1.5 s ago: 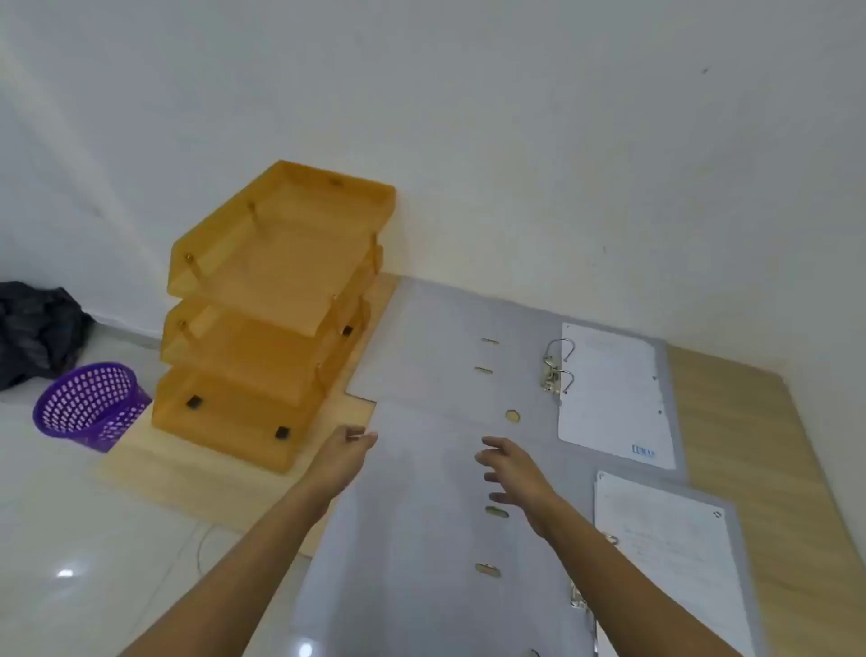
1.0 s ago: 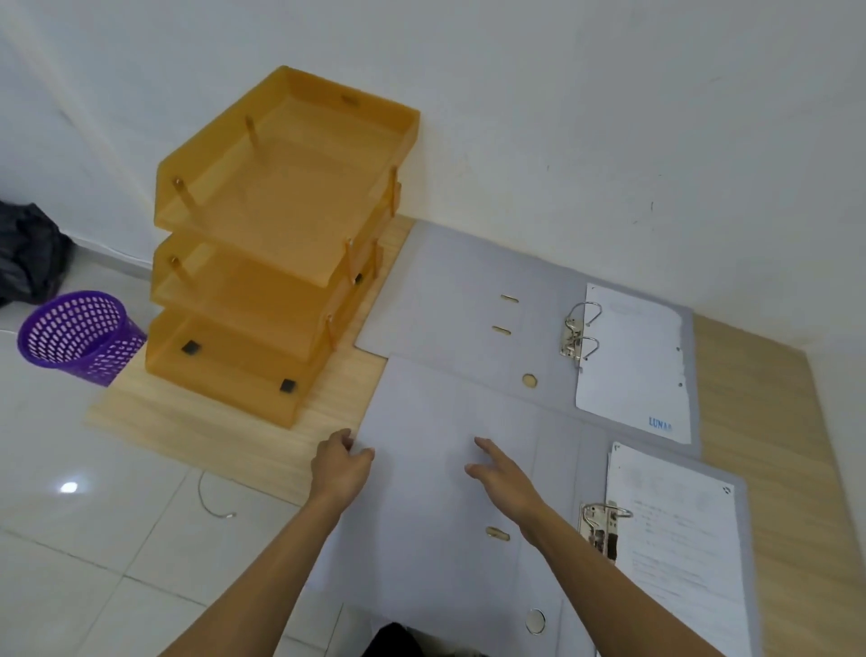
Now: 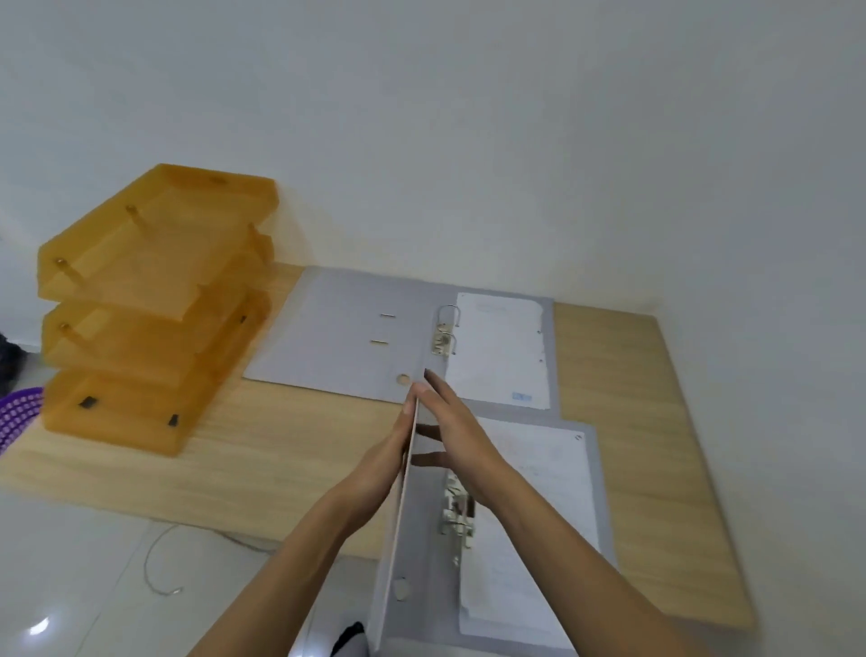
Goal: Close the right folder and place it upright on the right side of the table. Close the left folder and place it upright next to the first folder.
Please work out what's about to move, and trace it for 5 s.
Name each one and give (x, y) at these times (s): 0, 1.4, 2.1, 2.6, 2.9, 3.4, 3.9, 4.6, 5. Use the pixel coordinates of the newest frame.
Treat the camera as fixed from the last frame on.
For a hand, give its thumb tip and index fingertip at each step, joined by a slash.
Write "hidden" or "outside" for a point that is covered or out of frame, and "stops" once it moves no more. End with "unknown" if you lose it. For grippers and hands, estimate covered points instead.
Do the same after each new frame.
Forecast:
grey lever arch folder: (474, 528) (520, 524) (600, 459) (668, 379) (712, 367) (741, 336) (733, 315) stops
left hand: (418, 395)/(427, 382) (486, 521)/(459, 516) (623, 445)/(630, 445) (674, 446)/(668, 383) (718, 424)/(698, 355) (752, 388)/(725, 326) (738, 366)/(717, 316) (644, 399)/(626, 353) (487, 396)/(468, 363)
right hand: (417, 380)/(419, 366) (541, 551)/(552, 512) (642, 423)/(635, 420) (688, 423)/(715, 370) (726, 427)/(739, 398) (762, 398)/(761, 390) (738, 395)/(754, 373) (672, 407)/(665, 391) (537, 401)/(528, 388)

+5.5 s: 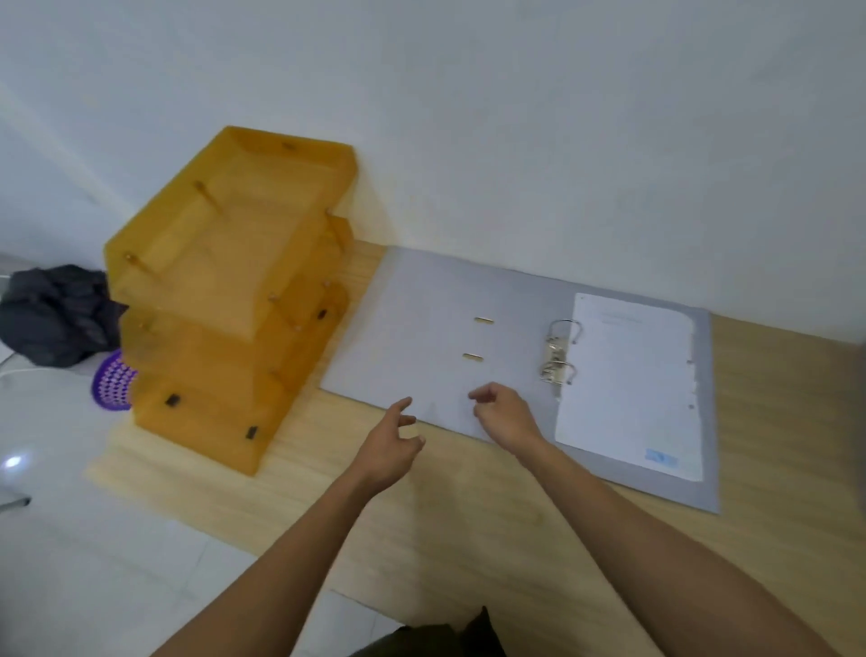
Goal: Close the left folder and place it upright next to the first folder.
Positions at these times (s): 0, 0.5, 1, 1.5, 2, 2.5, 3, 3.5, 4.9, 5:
grey lever arch folder: (528, 363) (523, 382) (536, 419) (509, 407) (556, 418) (592, 423) (589, 429) (605, 429) outside outside
left hand: (421, 435)/(408, 397) (350, 439)/(316, 413) (345, 449)/(316, 453) (332, 390)/(351, 383) (536, 339)/(535, 308) (553, 431)/(506, 393) (555, 460)/(508, 419) (558, 403)/(577, 429) outside outside
right hand: (480, 413)/(467, 400) (441, 445)/(446, 398) (434, 449)/(446, 432) (385, 396)/(402, 372) (530, 297)/(537, 280) (713, 451)/(730, 401) (613, 476)/(628, 435) (645, 432)/(652, 420) outside outside

